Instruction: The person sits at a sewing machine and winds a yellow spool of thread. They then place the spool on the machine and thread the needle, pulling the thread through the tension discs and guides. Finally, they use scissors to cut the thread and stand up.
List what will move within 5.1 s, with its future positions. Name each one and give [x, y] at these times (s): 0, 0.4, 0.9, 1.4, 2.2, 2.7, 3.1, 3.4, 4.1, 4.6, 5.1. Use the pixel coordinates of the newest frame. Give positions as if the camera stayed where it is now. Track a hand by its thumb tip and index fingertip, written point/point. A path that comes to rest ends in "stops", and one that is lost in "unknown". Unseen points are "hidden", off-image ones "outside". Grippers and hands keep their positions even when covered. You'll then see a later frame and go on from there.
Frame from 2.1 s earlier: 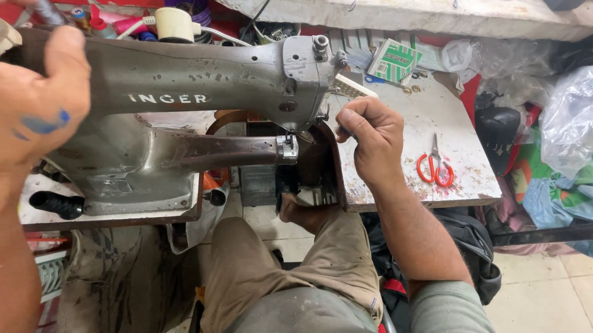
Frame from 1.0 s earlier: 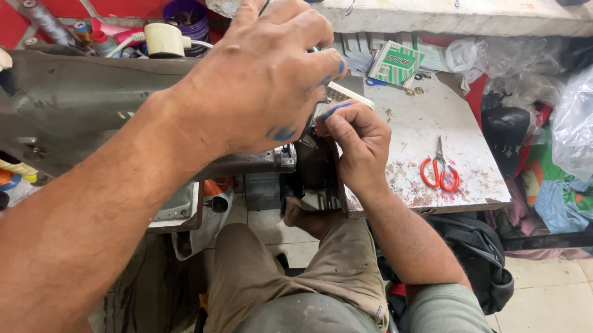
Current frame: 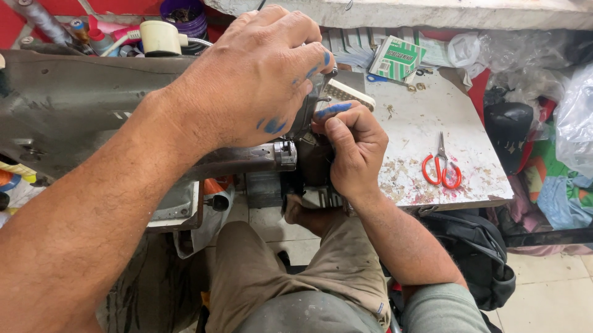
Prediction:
thin light sewing thread: [313, 123] [315, 121] [316, 128] [309, 130] [307, 128] [307, 127] [319, 101] hidden hidden hidden [310, 112]
left hand: [303, 86]/[324, 68] [306, 86]/[323, 69] [304, 50]/[293, 29] [305, 46]/[286, 34] [304, 45]/[289, 29] [304, 45]/[288, 33] [304, 64]/[316, 55] [335, 103]/[334, 82] [342, 85]/[339, 76] [325, 41]/[333, 41] [303, 112]/[305, 118]
right hand: [331, 119]/[325, 130] [331, 116]/[326, 129] [335, 121]/[329, 135] [333, 114]/[328, 128] [333, 117]/[328, 133] [333, 109]/[327, 124] [329, 100]/[325, 113] [329, 101]/[328, 121] [324, 114]/[346, 88] [319, 109]/[318, 105] [318, 107]/[327, 115]

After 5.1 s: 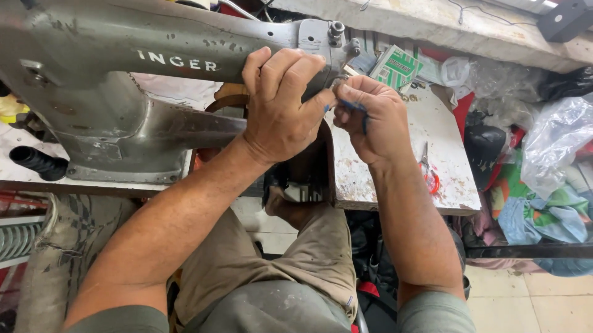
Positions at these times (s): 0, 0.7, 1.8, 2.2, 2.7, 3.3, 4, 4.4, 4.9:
thin light sewing thread: [334, 89] [354, 127] [300, 124] [286, 141] hidden hidden hidden hidden hidden
left hand: [331, 85]/[330, 92] [339, 94]/[340, 105] [287, 124]/[270, 129] [275, 116]/[275, 131] [249, 119]/[226, 126] [253, 124]/[237, 124] [277, 136]/[288, 131] [286, 166]/[282, 172] [310, 176]/[303, 185]
right hand: [338, 87]/[345, 96] [361, 144]/[357, 131] [312, 126]/[310, 137] [291, 145]/[295, 160] [290, 170]/[291, 182] [287, 172]/[293, 184] [284, 179]/[287, 190] [357, 185]/[356, 186] [422, 191]/[420, 184]

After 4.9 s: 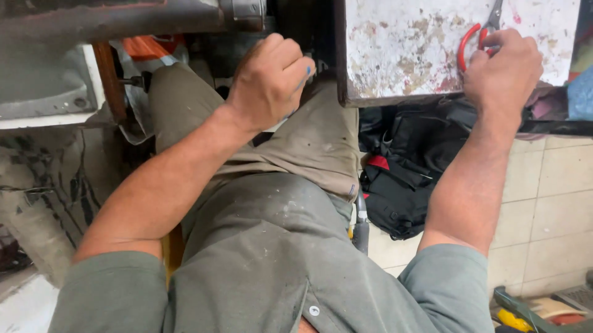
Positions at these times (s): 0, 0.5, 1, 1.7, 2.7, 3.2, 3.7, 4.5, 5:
red-handled scissors: [485, 35] [426, 103] [357, 86] [390, 22] [400, 46] stops
left hand: [302, 59]/[292, 78] [345, 26]/[323, 43] [330, 15]/[318, 42] outside/[195, 20] outside outside outside outside [223, 21]/outside
right hand: [486, 54]/[485, 42] [396, 124]/[443, 86] [341, 76]/[342, 78] [358, 32]/[372, 25] unknown

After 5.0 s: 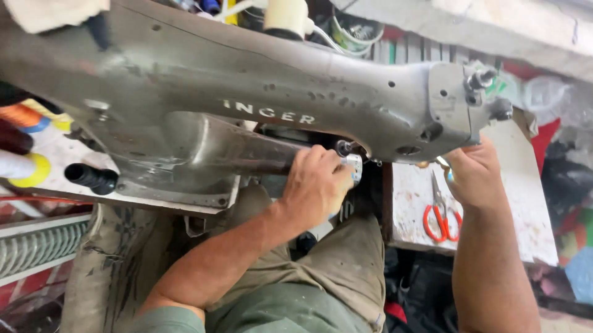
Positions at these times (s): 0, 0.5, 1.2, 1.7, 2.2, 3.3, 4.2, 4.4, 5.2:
gooseneck LED sewing lamp: [439, 164] [430, 157] [456, 148] [450, 143] [456, 151] [451, 158] stops
left hand: [348, 185]/[345, 173] [281, 4]/[291, 8] [297, 31]/[248, 46] unknown
right hand: [444, 145]/[418, 137] [433, 139]/[427, 129] [422, 138]/[414, 128] [441, 136]/[432, 117] [459, 132]/[452, 115] [347, 202]/[348, 205] [391, 214]/[394, 221] [384, 214]/[386, 221] [379, 214]/[381, 219]

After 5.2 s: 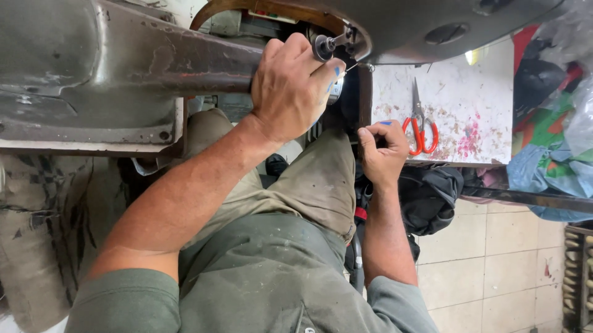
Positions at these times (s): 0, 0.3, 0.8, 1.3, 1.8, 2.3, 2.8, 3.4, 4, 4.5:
thin light sewing thread: [350, 68] [349, 67] [352, 67] [356, 66] [353, 66] hidden hidden [366, 75] [359, 97] [354, 111]
left hand: [325, 60]/[334, 68] [326, 61]/[334, 68] [330, 62]/[338, 68] [338, 60]/[344, 67] [343, 61]/[342, 68] [339, 72]/[336, 67] [334, 94]/[330, 99] [306, 142]/[294, 150] [269, 152]/[261, 153] [263, 161]/[259, 161]
right hand: [364, 128]/[365, 134] [364, 127]/[365, 133] [363, 128]/[364, 133] [361, 92]/[375, 83] [361, 66]/[375, 78] [397, 70]/[417, 82] [365, 93]/[378, 100] [355, 73]/[356, 85] [330, 102]/[339, 88] [390, 114]/[383, 123]

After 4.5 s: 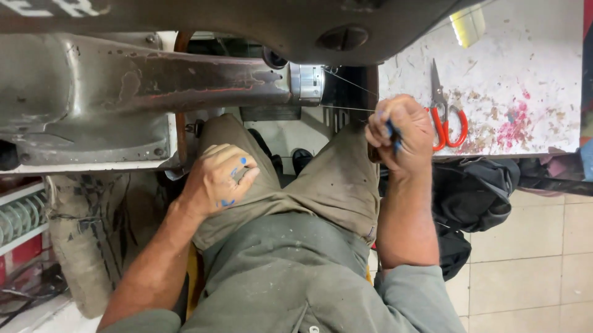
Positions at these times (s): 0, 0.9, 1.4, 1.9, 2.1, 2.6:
left hand: [256, 167]/[252, 168] [283, 132]/[277, 106] [316, 118]/[304, 67] [285, 116]/[261, 71] [291, 118]/[282, 50] [287, 127]/[260, 113]
right hand: [393, 108]/[385, 119] [383, 97]/[398, 92] [372, 117]/[378, 122] [401, 122]/[400, 131] [402, 123]/[399, 132] [405, 121]/[404, 129]

